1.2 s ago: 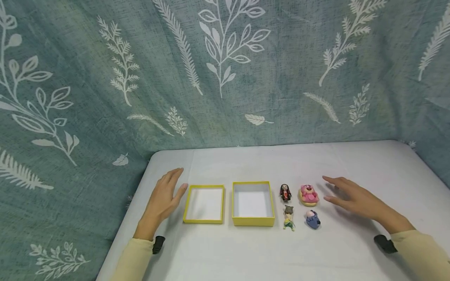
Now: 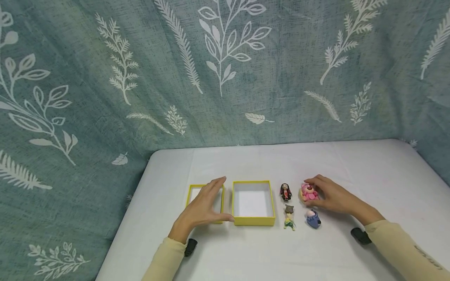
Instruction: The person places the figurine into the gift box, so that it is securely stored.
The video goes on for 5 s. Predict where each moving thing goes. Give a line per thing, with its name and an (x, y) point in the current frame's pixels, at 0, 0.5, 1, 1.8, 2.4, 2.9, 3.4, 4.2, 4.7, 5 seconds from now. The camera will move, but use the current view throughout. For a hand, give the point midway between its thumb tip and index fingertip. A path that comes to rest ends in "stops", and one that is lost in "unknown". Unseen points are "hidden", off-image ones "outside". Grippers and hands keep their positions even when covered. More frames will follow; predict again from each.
pink bear figurine: (309, 194) (309, 194) (309, 194) (309, 195) (309, 192) (298, 186) (280, 187) (265, 193) (261, 197) (262, 197)
left hand: (235, 195) (239, 196) (243, 198) stops
right hand: (307, 192) (308, 192) (310, 193) (309, 193) (308, 190) (300, 185) (280, 188) (267, 193) (263, 195) (263, 195)

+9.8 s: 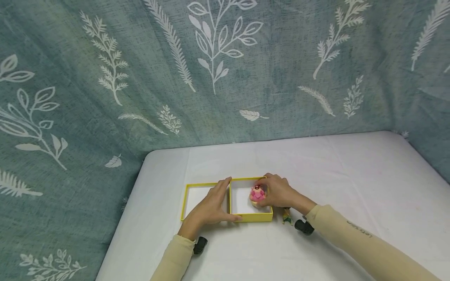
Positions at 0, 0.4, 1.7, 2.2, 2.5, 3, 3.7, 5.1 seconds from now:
right hand: (259, 194) (259, 195) (263, 190) (295, 189) (302, 193) (306, 204) (305, 213) (309, 212)

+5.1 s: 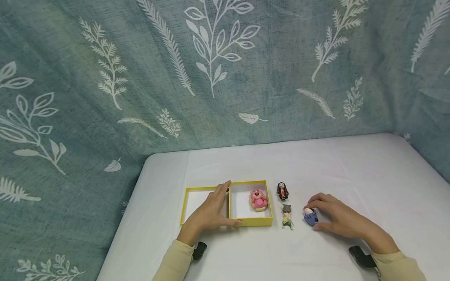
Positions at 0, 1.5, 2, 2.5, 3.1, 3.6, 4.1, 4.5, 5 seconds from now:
blue figurine with pale head: (310, 216) (310, 217) (309, 218) (307, 211) (296, 203) (280, 196) (268, 197) (264, 201) (260, 202)
right hand: (309, 216) (309, 216) (308, 217) (306, 210) (297, 203) (282, 197) (271, 197) (267, 200) (264, 201)

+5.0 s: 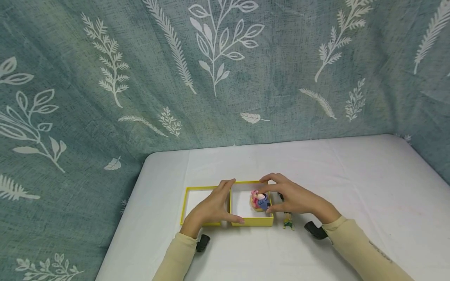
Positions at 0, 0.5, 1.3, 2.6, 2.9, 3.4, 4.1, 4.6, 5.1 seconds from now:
blue figurine with pale head: (262, 201) (261, 203) (259, 204) (259, 208) (258, 209) stops
right hand: (266, 201) (264, 202) (263, 204) (262, 208) (262, 208) stops

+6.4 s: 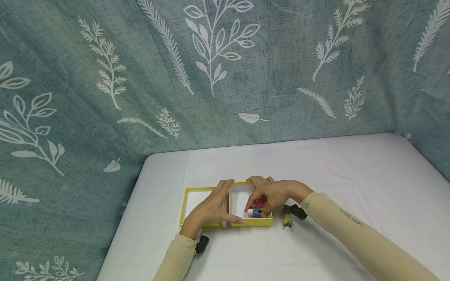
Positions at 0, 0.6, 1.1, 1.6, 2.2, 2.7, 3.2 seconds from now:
right hand: (260, 212) (260, 212) (258, 209) (261, 212) (259, 210) (266, 199) (285, 194)

